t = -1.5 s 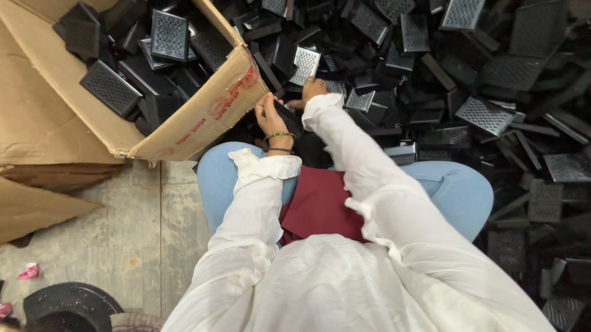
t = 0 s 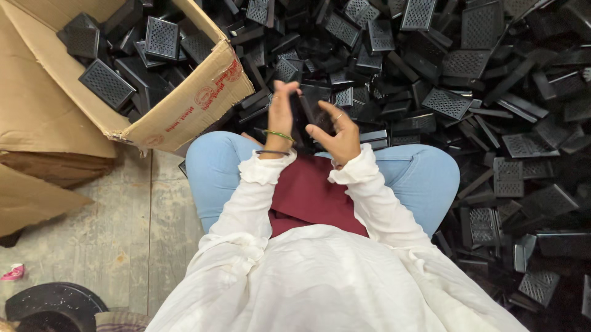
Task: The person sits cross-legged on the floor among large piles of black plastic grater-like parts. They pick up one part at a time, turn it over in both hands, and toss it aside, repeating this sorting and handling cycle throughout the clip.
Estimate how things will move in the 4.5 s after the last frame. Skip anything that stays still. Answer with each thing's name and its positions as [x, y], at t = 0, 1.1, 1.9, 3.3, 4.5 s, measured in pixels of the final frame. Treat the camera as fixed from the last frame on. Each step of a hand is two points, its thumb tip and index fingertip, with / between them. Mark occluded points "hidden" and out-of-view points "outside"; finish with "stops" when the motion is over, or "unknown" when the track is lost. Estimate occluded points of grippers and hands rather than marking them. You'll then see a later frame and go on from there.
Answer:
black perforated plastic case: [307, 109] [305, 123] [266, 89] hidden hidden
left hand: [284, 86]/[300, 85] [310, 113]/[305, 101] [252, 76]/[258, 61] [269, 74]/[268, 72] [257, 79]/[280, 79]
right hand: [308, 130]/[319, 104] [301, 148]/[307, 124] [311, 114]/[310, 107] [310, 90]/[314, 88] [274, 104]/[282, 90]

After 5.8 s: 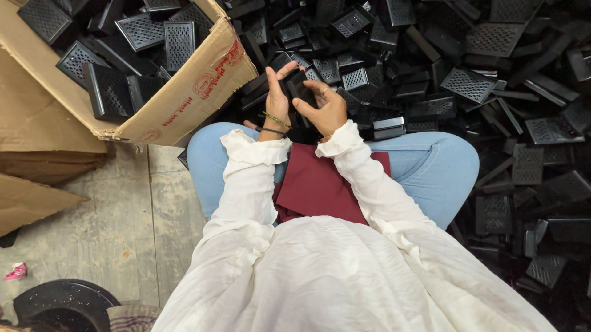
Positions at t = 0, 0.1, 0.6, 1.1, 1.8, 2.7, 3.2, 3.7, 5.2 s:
black perforated plastic case: [300, 94] [298, 94] [296, 91] [308, 88] [137, 20] hidden hidden hidden hidden
black perforated plastic case: hidden hidden hidden hidden hidden [513, 118] [527, 100] outside [430, 106]
left hand: [266, 70]/[294, 64] [267, 70]/[295, 63] [273, 73]/[293, 67] [312, 99]/[306, 93] [310, 98]/[302, 91] [383, 61]/[381, 51] [423, 88]/[406, 73] [510, 115]/[506, 99] [414, 76]/[434, 80]
right hand: [296, 101]/[303, 82] [294, 103]/[301, 83] [290, 102]/[297, 85] [326, 101]/[323, 96] [356, 86]/[383, 59] [509, 125]/[513, 109] [499, 122]/[523, 98] [581, 87]/outside [434, 134]/[447, 111]

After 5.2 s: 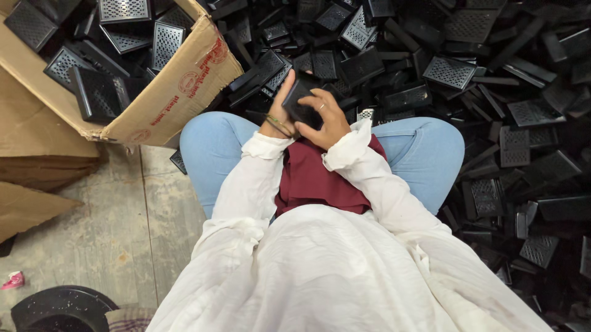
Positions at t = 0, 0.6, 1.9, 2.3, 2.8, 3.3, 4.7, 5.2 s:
black perforated plastic case: [306, 100] [307, 95] [178, 16] [78, 53] stops
black perforated plastic case: hidden hidden hidden [269, 67] [276, 91] [296, 97] [286, 55] [97, 33]
left hand: [285, 72]/[307, 76] [279, 75]/[300, 69] [201, 47]/[215, 44] [283, 69]/[290, 74] [259, 55]/[272, 57] [264, 66]/[292, 65] [286, 82]/[281, 75] [294, 77]/[290, 71]
right hand: [302, 126]/[305, 103] [302, 110]/[310, 88] [361, 60]/[378, 40] [363, 63]/[362, 53] [300, 111]/[332, 83] [296, 104]/[306, 81] [320, 90]/[324, 78] [381, 84]/[377, 75]

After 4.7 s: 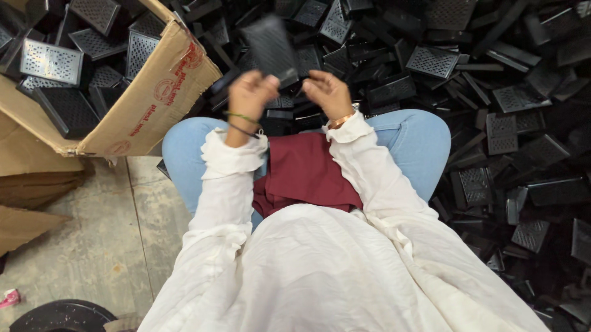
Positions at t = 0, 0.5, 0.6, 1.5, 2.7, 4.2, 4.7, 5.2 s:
black perforated plastic case: [272, 51] [73, 41] [73, 41] hidden hidden hidden hidden hidden
black perforated plastic case: hidden hidden hidden [280, 89] [285, 92] [292, 84] hidden hidden
left hand: [273, 79]/[267, 72] [281, 73]/[277, 67] [291, 75]/[283, 70] [274, 103]/[272, 75] [274, 79]/[284, 65] [299, 110]/[294, 98] [216, 54]/[228, 53] [268, 84]/[283, 73]
right hand: [308, 85]/[312, 73] [371, 74]/[366, 65] [373, 72]/[368, 64] [307, 109]/[299, 91] [285, 111]/[293, 84] [310, 100]/[312, 87] [382, 102]/[383, 89] [287, 113]/[292, 104]

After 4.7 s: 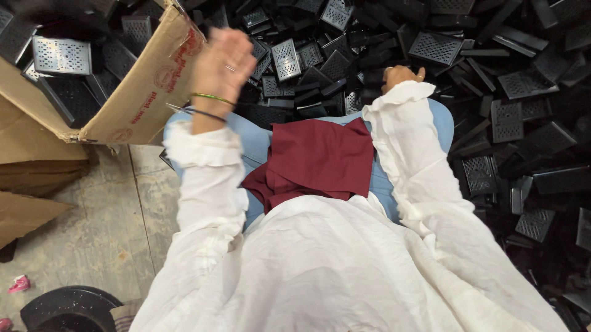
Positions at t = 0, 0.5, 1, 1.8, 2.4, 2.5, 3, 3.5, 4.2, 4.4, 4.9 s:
left hand: [217, 40]/[229, 39] [270, 72]/[286, 61] [273, 73]/[277, 62] [252, 62]/[280, 54] [251, 65]/[281, 56] [252, 64]/[283, 57] [249, 64]/[281, 56] [261, 68]/[285, 62] [287, 78]/[284, 68] [299, 92]/[296, 73] [297, 92]/[292, 75]
right hand: [387, 90]/[387, 78] [290, 101]/[295, 91] [347, 70]/[362, 47] [294, 90]/[305, 74] [286, 103]/[294, 86] [285, 103]/[293, 86] [285, 104]/[294, 86] [283, 108]/[292, 88] [302, 91]/[304, 75] [314, 80]/[312, 63] [309, 89]/[310, 69]

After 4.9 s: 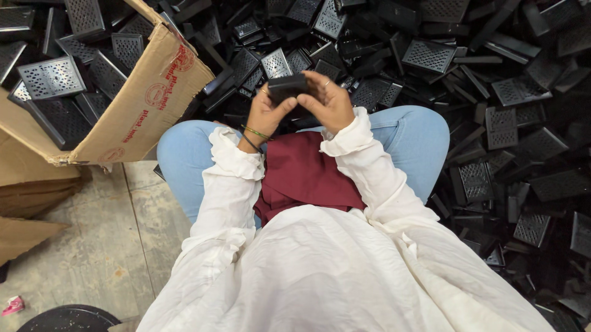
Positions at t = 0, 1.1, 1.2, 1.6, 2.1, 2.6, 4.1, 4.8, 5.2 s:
black perforated plastic case: hidden [274, 61] [273, 57] [287, 84] [289, 90] [293, 90] hidden hidden hidden
black perforated plastic case: hidden hidden hidden hidden hidden hidden [335, 53] [311, 71] [292, 78]
black plastic case half: hidden hidden hidden hidden hidden hidden hidden [263, 95] [280, 84]
left hand: [292, 101]/[287, 84] [297, 66]/[261, 46] [293, 62]/[256, 34] [272, 66]/[281, 54] [251, 65]/[276, 52] [259, 67]/[285, 55] [292, 80]/[282, 55] [266, 63]/[263, 62] [287, 72]/[287, 76]
right hand: [303, 98]/[304, 78] [370, 66]/[377, 61] [363, 68]/[371, 65] [286, 100]/[297, 84] [288, 111]/[294, 86] [290, 112]/[296, 87] [349, 60]/[344, 48] [311, 70]/[316, 63] [288, 94]/[303, 66]

